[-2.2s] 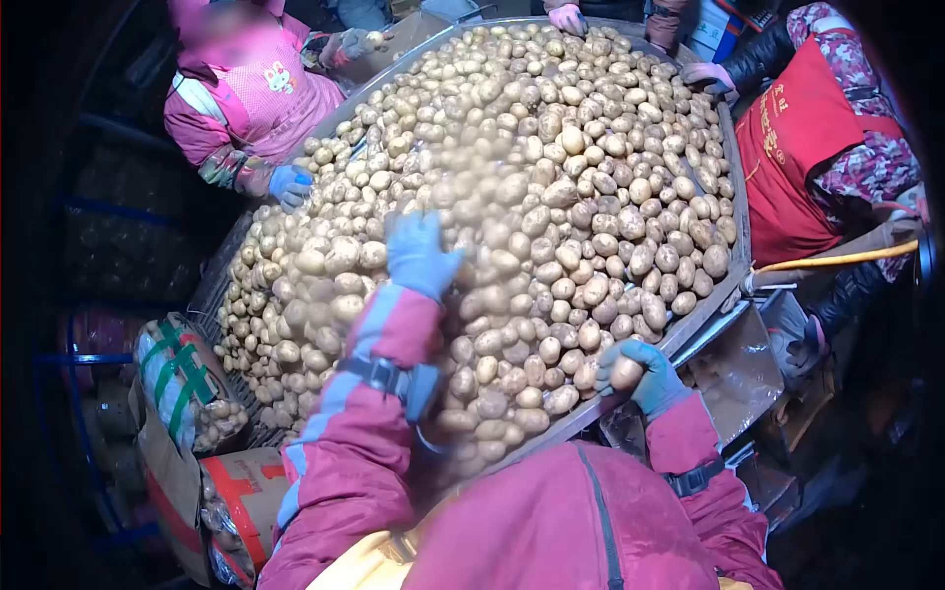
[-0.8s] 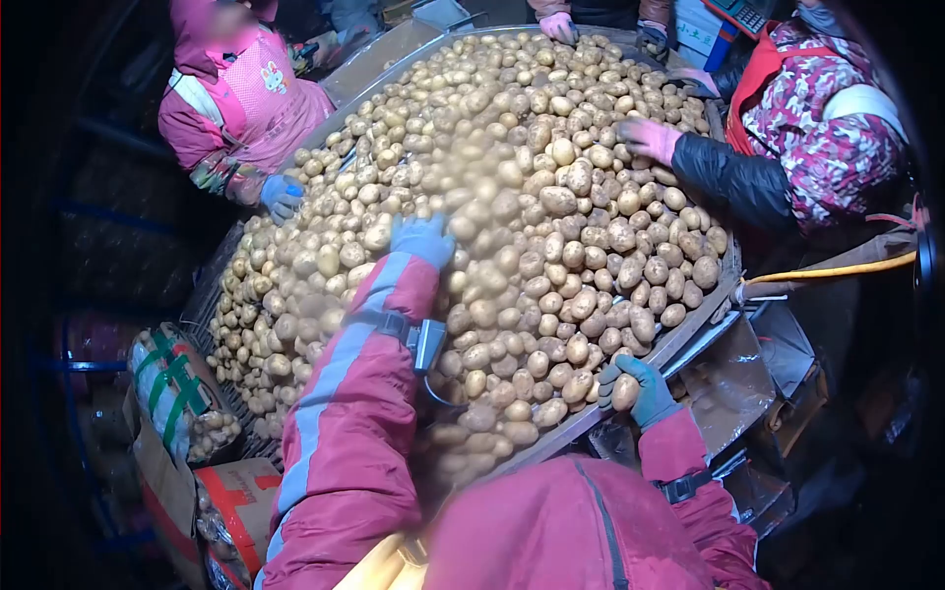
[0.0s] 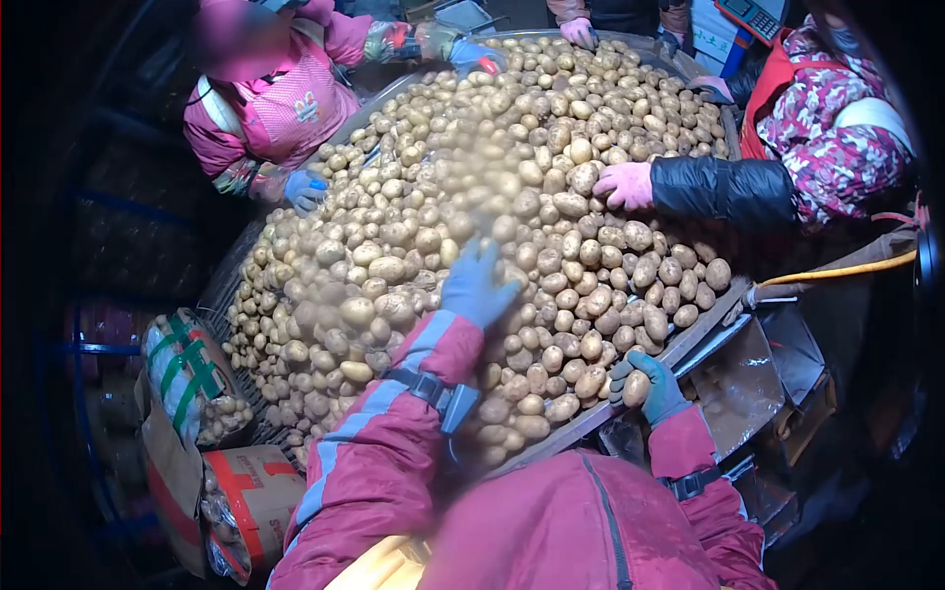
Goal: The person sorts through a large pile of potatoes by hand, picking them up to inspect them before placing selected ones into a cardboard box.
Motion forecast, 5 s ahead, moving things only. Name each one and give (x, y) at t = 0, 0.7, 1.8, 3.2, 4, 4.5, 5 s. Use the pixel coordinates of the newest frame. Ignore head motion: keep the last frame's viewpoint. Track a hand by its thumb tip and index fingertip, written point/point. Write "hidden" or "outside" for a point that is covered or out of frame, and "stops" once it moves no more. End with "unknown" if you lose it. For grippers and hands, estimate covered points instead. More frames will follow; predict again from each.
oval tan potato: (636, 388) (635, 387) (634, 388) (632, 388) (632, 389) (701, 489) (749, 505)
large oblong potato: hidden hidden hidden hidden (513, 302) (700, 461) hidden
left hand: (513, 283)/(495, 245) (474, 222)/(459, 204) (432, 379)/(391, 343) (515, 286)/(508, 262) (489, 277)/(530, 294) (685, 479)/(704, 435) (684, 488)/(686, 464)
right hand: (636, 355)/(619, 373) (636, 353)/(620, 370) (632, 355)/(619, 369) (630, 354)/(617, 368) (640, 351)/(616, 368) (710, 460)/(691, 458) (765, 482)/(758, 474)

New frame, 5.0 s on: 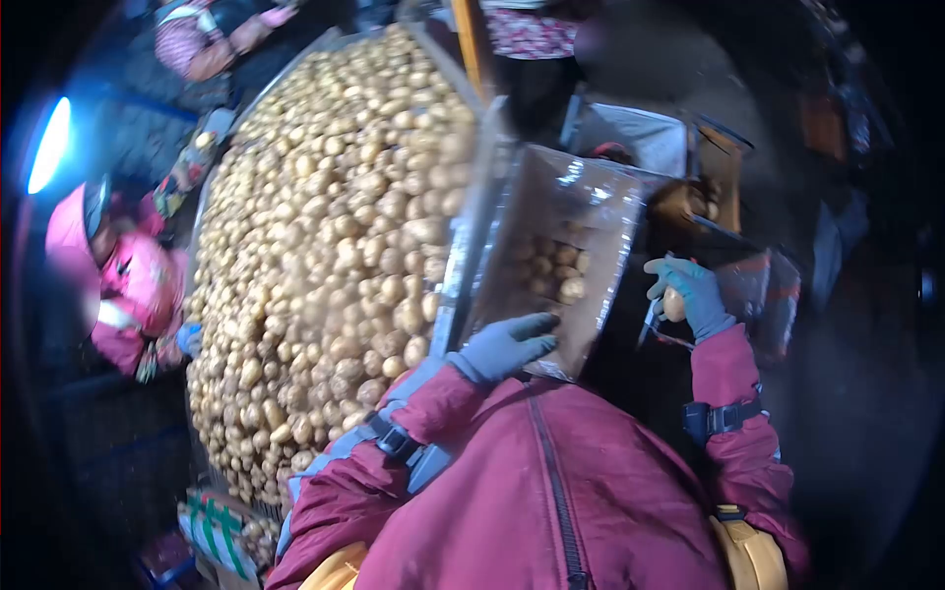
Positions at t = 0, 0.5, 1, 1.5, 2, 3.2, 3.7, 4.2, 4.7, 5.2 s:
brownish potato: hidden hidden hidden hidden hidden (357, 361) (503, 292) hidden hidden hidden
left hand: (552, 342)/(549, 319) (327, 365)/(313, 349) (348, 347)/(305, 323) (336, 329)/(303, 312) (316, 394)/(298, 377) (343, 366)/(355, 362) (286, 393)/(278, 381) (282, 388)/(287, 382) (322, 360)/(311, 361) (286, 351)/(284, 353)
right hand: (665, 268)/(655, 268) (461, 285)/(453, 289) (387, 347)/(390, 360) (372, 345)/(378, 358) (368, 344)/(379, 353) (336, 335)/(345, 353) (486, 283)/(490, 292) (409, 294)/(415, 310) (387, 297)/(399, 318) (391, 283)/(402, 308)

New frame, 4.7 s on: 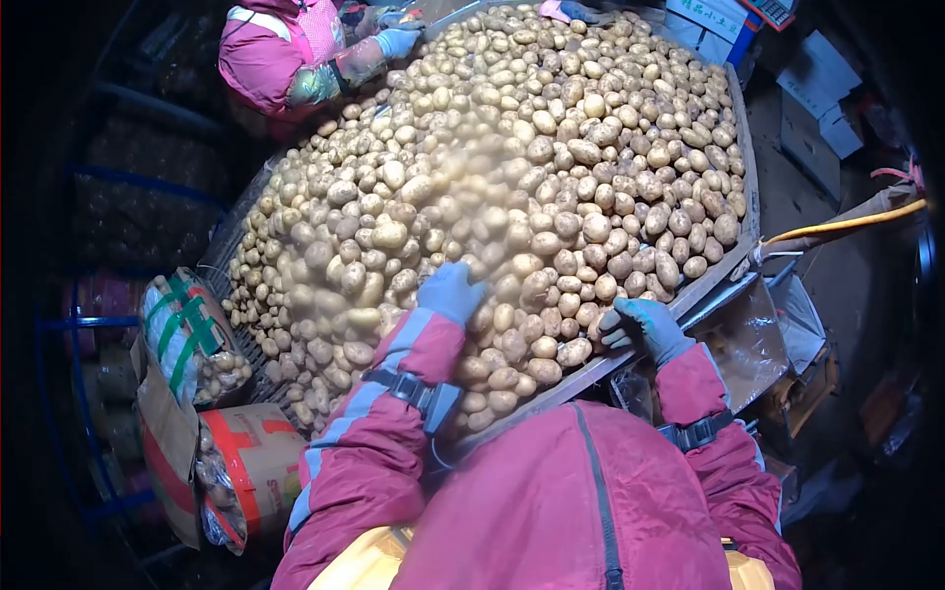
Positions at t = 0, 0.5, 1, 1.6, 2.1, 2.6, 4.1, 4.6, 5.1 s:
speckled oblong potato: hidden hidden hidden hidden hidden hidden (637, 330) (669, 365) (723, 414)
round tan potato: hidden hidden hidden hidden hidden hidden hidden (520, 269) (620, 392)
left hand: (488, 290)/(469, 278) (460, 252)/(452, 250) (462, 208)/(462, 204) (442, 263)/(439, 264) (405, 384)/(397, 381) (438, 203)/(423, 182) (451, 201)/(455, 175) (529, 239)/(529, 250) (636, 369)/(630, 381)
right hand: (619, 302)/(607, 323) (625, 291)/(609, 314) (629, 288)/(610, 311) (629, 288)/(608, 309) (626, 291)/(607, 311) (631, 286)/(611, 307) (655, 281)/(606, 300) (675, 326)/(643, 345) (744, 379)/(712, 379)

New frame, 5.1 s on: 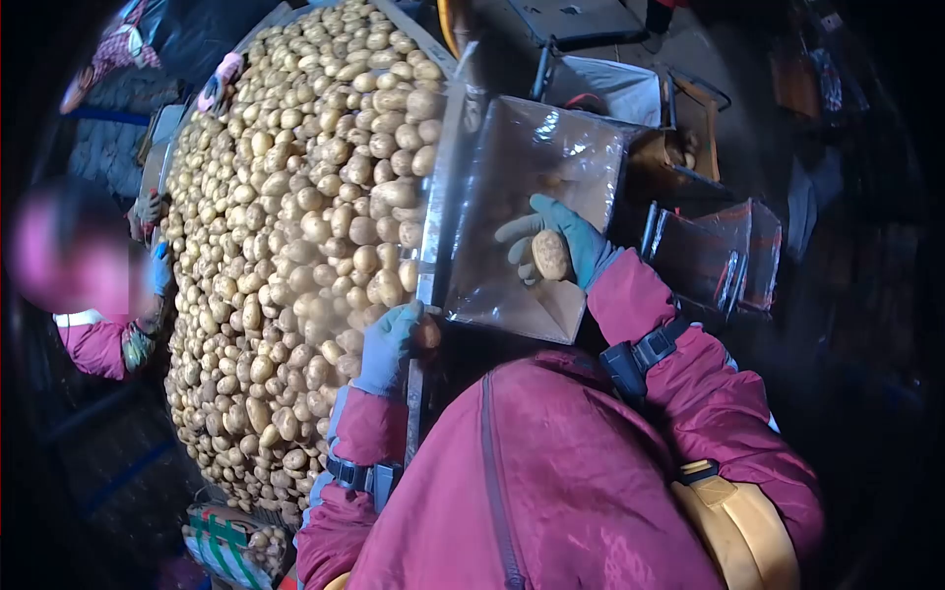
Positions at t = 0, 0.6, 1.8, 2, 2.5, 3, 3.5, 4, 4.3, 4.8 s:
speckled oblong potato: (551, 254) (668, 286) hidden hidden hidden hidden hidden hidden hidden hidden
round tan potato: (425, 335) (522, 303) (342, 382) (319, 391) hidden hidden hidden hidden hidden hidden
long yellow potato: hidden hidden hidden hidden hidden hidden (254, 408) (422, 345) (580, 281) hidden
left hand: (415, 306)/(430, 316) (527, 266)/(527, 291) (322, 362)/(345, 372) (311, 392)/(326, 401) (258, 361)/(242, 354) (256, 433)/(242, 427) (236, 403)/(246, 394) (360, 346)/(385, 336) (411, 318)/(435, 315) (433, 325)/(448, 317)
right hand: (535, 203)/(504, 237) (666, 253)/(649, 249) (331, 394)/(319, 378) (309, 402)/(304, 385) (297, 330)/(301, 325) (313, 345)/(317, 347) (322, 354)/(328, 358) (384, 320)/(380, 333) (559, 239)/(548, 251) (623, 180)/(616, 212)

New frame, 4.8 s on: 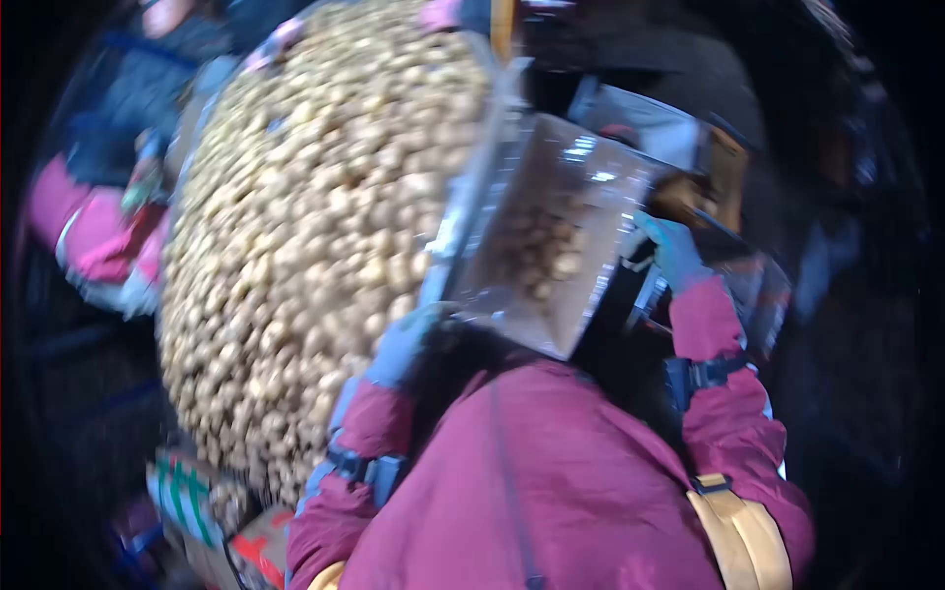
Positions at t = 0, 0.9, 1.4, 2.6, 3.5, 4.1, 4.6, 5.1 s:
pale round potato: hidden hidden hidden hidden (213, 396) (463, 313) hidden hidden
left hand: (438, 314)/(454, 310) (278, 390)/(275, 374) (302, 436)/(300, 419) (227, 416)/(223, 411) (203, 399)/(211, 387) (293, 378)/(294, 361) (249, 372)/(225, 384) (215, 416)/(206, 410)
right hand: (642, 212)/(630, 240) (324, 377)/(334, 385) (314, 409)/(318, 408) (299, 409)/(308, 418) (304, 394)/(308, 401) (443, 300)/(438, 299) (399, 274)/(400, 284) (289, 355)/(294, 361)

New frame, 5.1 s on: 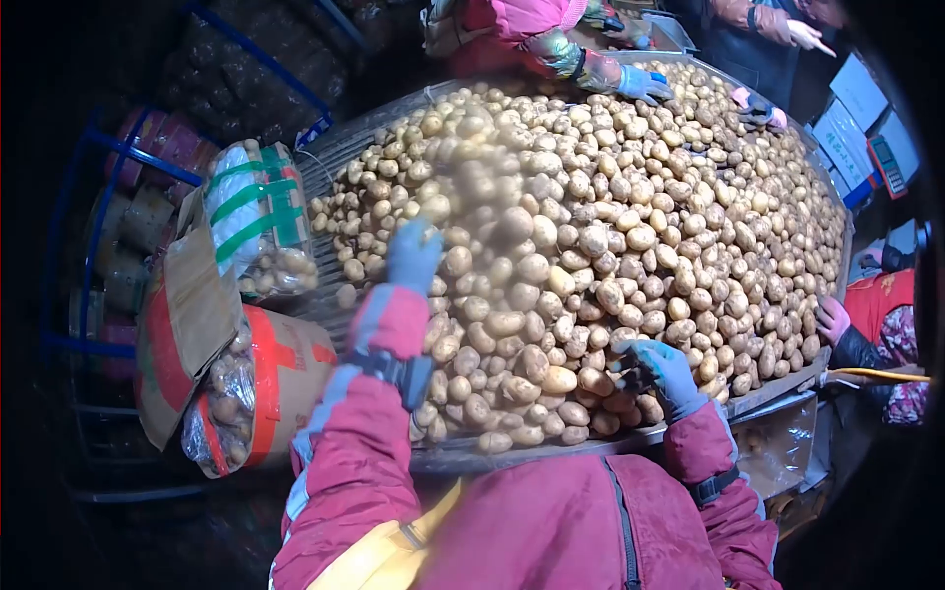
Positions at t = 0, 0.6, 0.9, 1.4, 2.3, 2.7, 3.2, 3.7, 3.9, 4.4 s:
smooth yellow potato: (433, 211) (471, 241) (634, 370) (746, 511) hidden hidden hidden hidden hidden hidden
left hand: (441, 238)/(435, 219) (453, 217)/(484, 220) (626, 353)/(631, 338) (719, 452)/(719, 448) (621, 306)/(616, 252) (666, 282)/(662, 228) (729, 263)/(724, 216) (588, 262)/(568, 204) (608, 250)/(593, 192) (748, 240)/(742, 191)
right hand: (640, 347)/(624, 348) (617, 344)/(602, 347) (651, 344)/(631, 344) (766, 494)/(763, 481) (779, 391)/(771, 382) (773, 357)/(787, 344) (758, 356)/(781, 341) stops

